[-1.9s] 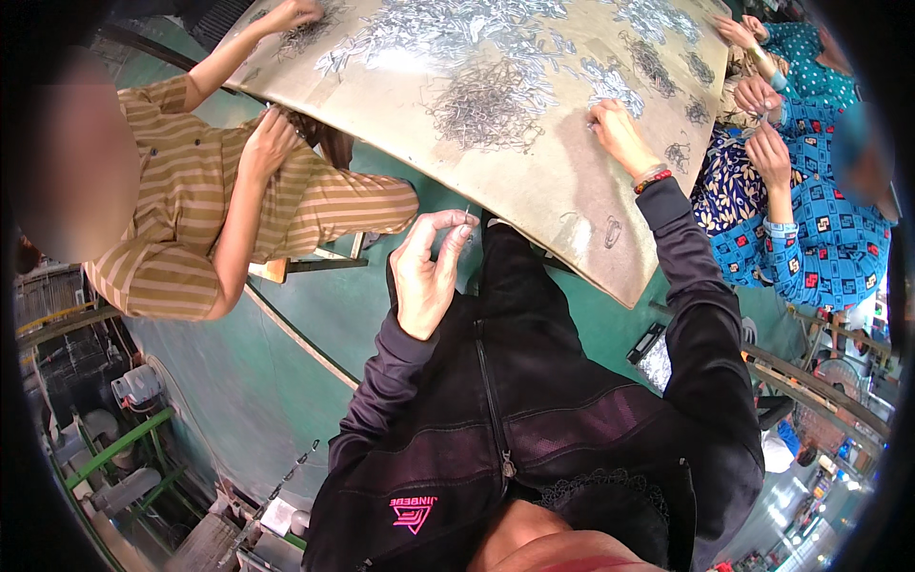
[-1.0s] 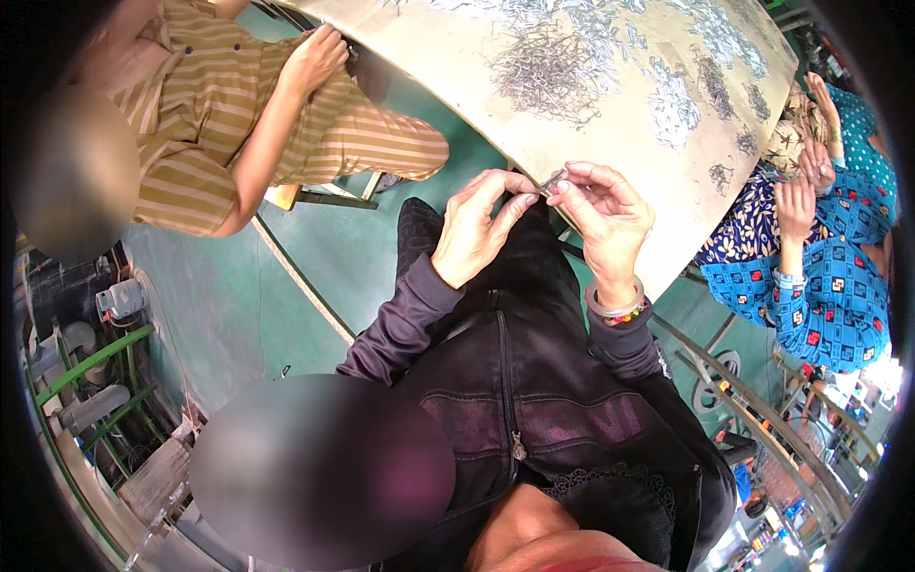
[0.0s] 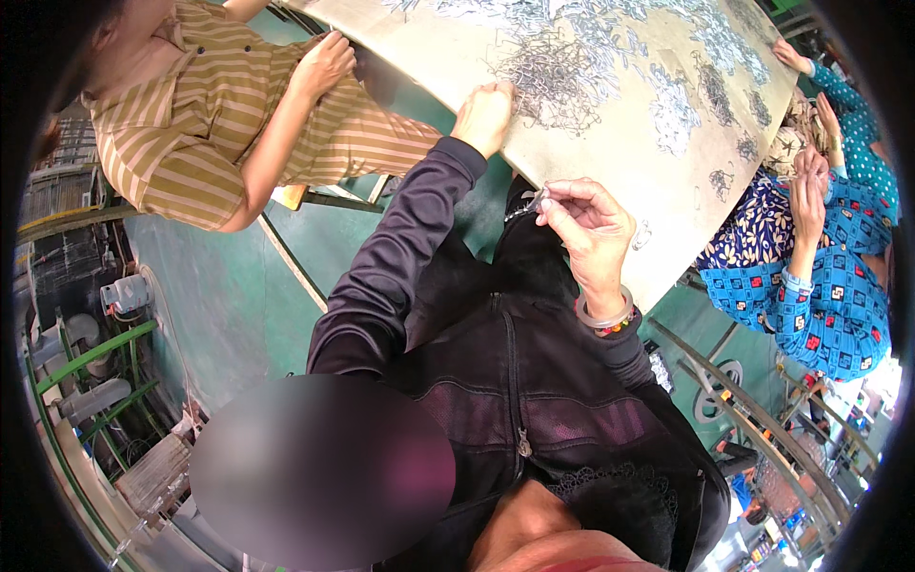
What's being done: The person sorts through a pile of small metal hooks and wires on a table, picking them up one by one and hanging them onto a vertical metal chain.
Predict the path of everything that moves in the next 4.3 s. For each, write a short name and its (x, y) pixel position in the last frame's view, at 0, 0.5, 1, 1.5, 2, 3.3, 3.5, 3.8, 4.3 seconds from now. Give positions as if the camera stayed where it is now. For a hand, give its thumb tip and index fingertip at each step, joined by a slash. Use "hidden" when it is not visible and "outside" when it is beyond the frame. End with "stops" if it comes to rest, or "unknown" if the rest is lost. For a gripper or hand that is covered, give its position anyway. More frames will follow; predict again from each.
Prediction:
chain of linked wire hooks and silver metal pieces: (526, 207) (520, 204) (531, 182) (520, 185) (515, 178) (524, 191) (526, 197) (520, 195) (517, 195)
left hand: (508, 101)/(508, 95) (486, 122)/(479, 122) (524, 185)/(524, 180) (513, 176)/(515, 165) (507, 179)/(508, 170) (530, 124)/(525, 120) (522, 102)/(519, 97) (507, 98)/(497, 104) (515, 161)/(521, 158)
right hand: (546, 203)/(548, 184) (537, 205)/(535, 190) (540, 197)/(545, 173) (584, 146)/(589, 125) (621, 93)/(619, 83) (537, 202)/(537, 188) (536, 193)/(535, 179) (541, 186)/(542, 173) (542, 184)/(546, 169)

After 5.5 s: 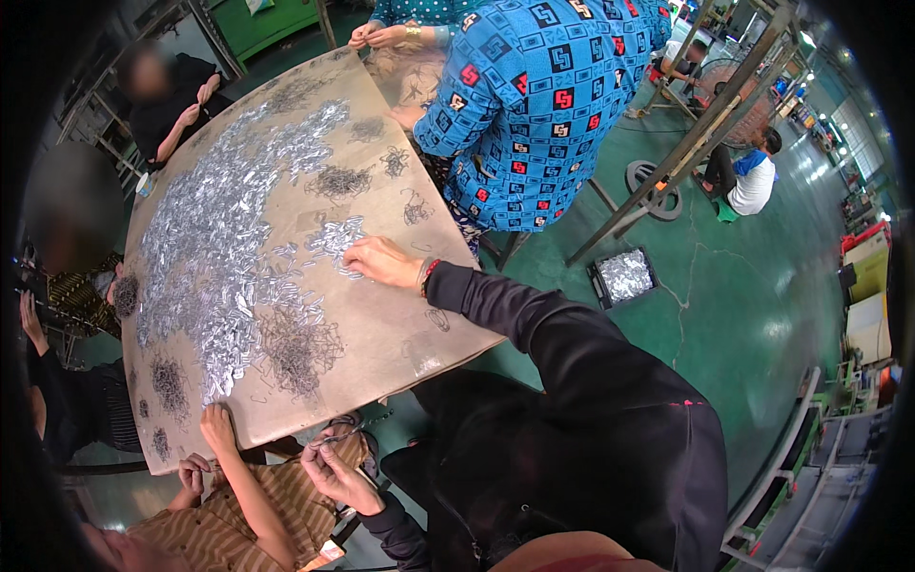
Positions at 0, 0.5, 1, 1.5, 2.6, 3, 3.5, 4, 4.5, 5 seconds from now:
chain of linked wire hooks and silver metal pieces: (343, 432) (354, 437) (351, 448) (348, 451) (318, 434) (321, 452) (309, 464) (321, 457) (333, 451) (344, 445)
left hand: (323, 445)/(321, 441) (346, 446)/(344, 442) (345, 457)/(335, 450) (321, 361)/(319, 361) (316, 440)/(307, 439) (301, 450)/(296, 446) (288, 454)/(278, 449) (302, 458)/(296, 453) (306, 434)/(300, 428) (305, 431)/(300, 424)
right hand: (357, 269)/(352, 266) (341, 421)/(328, 419) (351, 439)/(339, 435) (358, 445)/(345, 442) (324, 428)/(311, 421) (326, 343)/(313, 332) (354, 255)/(344, 256) (301, 334)/(290, 332) (297, 400)/(275, 390) (351, 439)/(339, 438)

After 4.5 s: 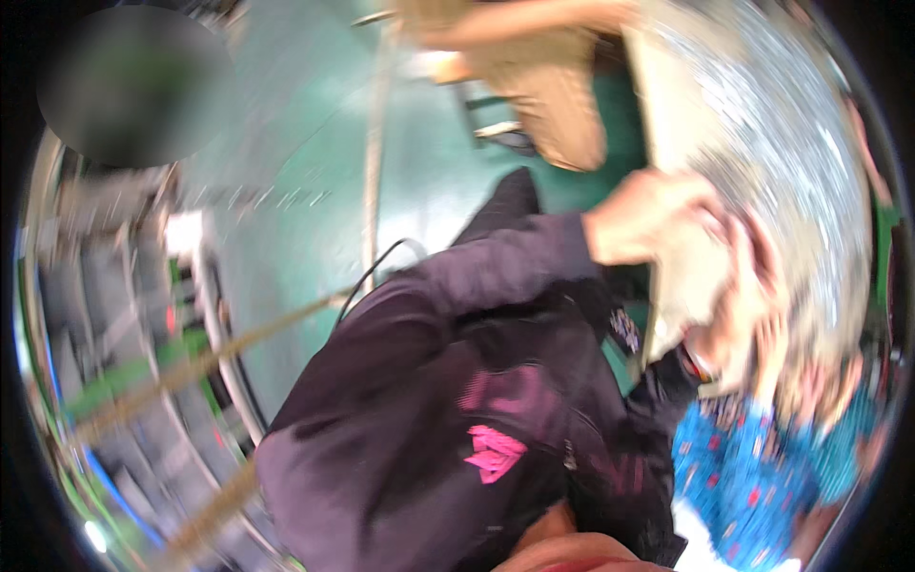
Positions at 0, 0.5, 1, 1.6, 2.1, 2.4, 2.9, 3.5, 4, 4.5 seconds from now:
chain of linked wire hooks and silver metal pieces: (663, 221) (657, 232) hidden hidden (678, 208) (659, 237) (662, 211) (659, 243) (684, 172) hidden
left hand: (712, 223)/(714, 213) (666, 171)/(671, 165) (684, 207)/(687, 203) (674, 150)/(669, 146) (675, 193)/(672, 190) (678, 171)/(672, 167) (677, 161)/(678, 160) (680, 179)/(680, 172) (661, 172)/(661, 165) (665, 159)/(666, 154)
right hand: (736, 229)/(753, 209) (659, 243)/(669, 234) (643, 241)/(649, 230) (637, 203)/(644, 190) (673, 217)/(685, 207) (743, 255)/(751, 249) (736, 281)/(742, 280) (729, 215)/(737, 200) (701, 208)/(714, 194) (659, 239)/(680, 232)

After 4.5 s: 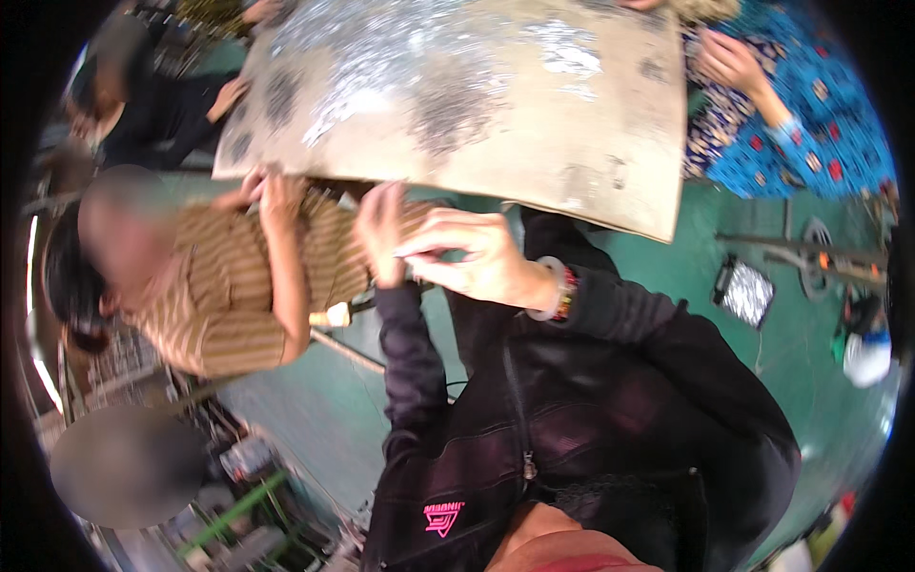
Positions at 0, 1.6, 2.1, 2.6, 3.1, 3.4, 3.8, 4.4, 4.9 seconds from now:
chain of linked wire hooks and silver metal pieces: hidden hidden (396, 227) (444, 232) (377, 244) (361, 240) (321, 243) (324, 240) (339, 239)
left hand: (394, 195)/(396, 187) (369, 135)/(372, 134) (394, 231)/(393, 224) (334, 243)/(334, 228) (270, 246)/(268, 231) (243, 253)/(243, 239) (220, 254)/(222, 240) (216, 257)/(218, 246) (219, 263)/(220, 251)
right hand: (413, 266)/(401, 252) (411, 262)/(399, 251) (424, 240)/(411, 219) (741, 182)/(769, 175) (720, 234)/(731, 238) (728, 223)/(727, 238) (736, 226)/(730, 243) stops

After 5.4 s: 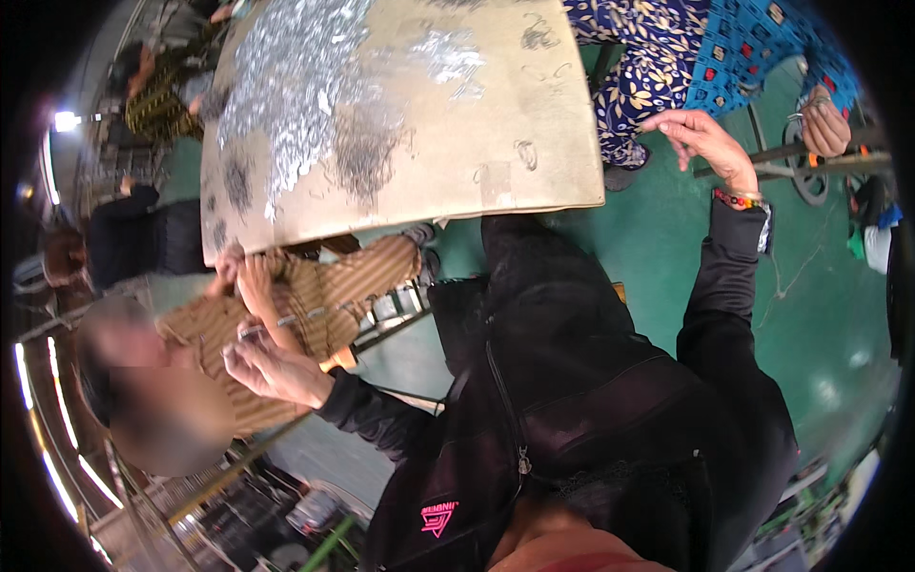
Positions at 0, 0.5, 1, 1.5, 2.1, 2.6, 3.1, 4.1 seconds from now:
chain of linked wire hooks and silver metal pieces: (300, 315) (337, 298) (315, 316) (333, 325) (299, 359) (342, 453) (308, 413) (343, 323)
small bunch of flat silver metal pieces: hidden hidden (388, 107) (336, 162) (287, 226) (252, 284) hidden hidden
left hand: (239, 348)/(235, 342) (253, 335)/(246, 327) (243, 333)/(231, 332) (286, 300)/(280, 293) (258, 362)/(251, 357) (208, 430)/(204, 429) (198, 432)/(187, 428) (353, 322)/(350, 316)
right hand: (659, 130)/(646, 127) (469, 80)/(467, 58) (391, 98)/(381, 93) (262, 289)/(245, 277) (302, 252)/(289, 242) (246, 289)/(231, 275) (170, 415)/(160, 412) (345, 319)/(329, 314)

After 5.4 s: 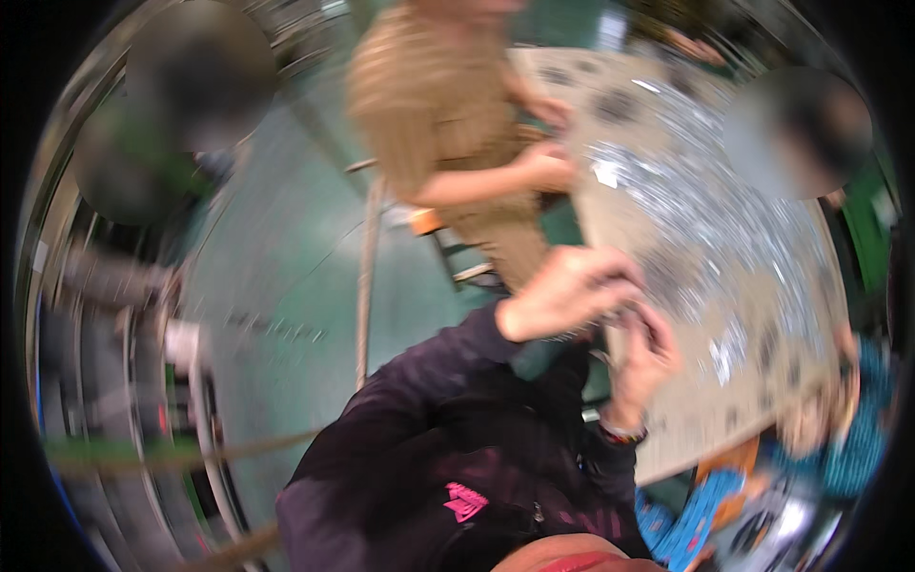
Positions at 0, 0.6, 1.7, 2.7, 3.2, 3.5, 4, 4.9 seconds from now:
chain of linked wire hooks and silver metal pieces: (600, 336) (500, 354) (135, 376) (177, 328) hidden hidden hidden hidden
small bunch of flat silver metal pieces: hidden (615, 239) (579, 200) (669, 229) (669, 249) (744, 249) (750, 354) (704, 430)
left hand: (630, 292)/(632, 283) (546, 245)/(542, 230) unknown
right hand: (630, 316)/(636, 302) (617, 246)/(631, 205) (605, 206)/(591, 191) (675, 222)/(672, 230) (674, 248)/(663, 236) (738, 247)/(736, 232) (751, 353)/(751, 347) (710, 432)/(712, 424)

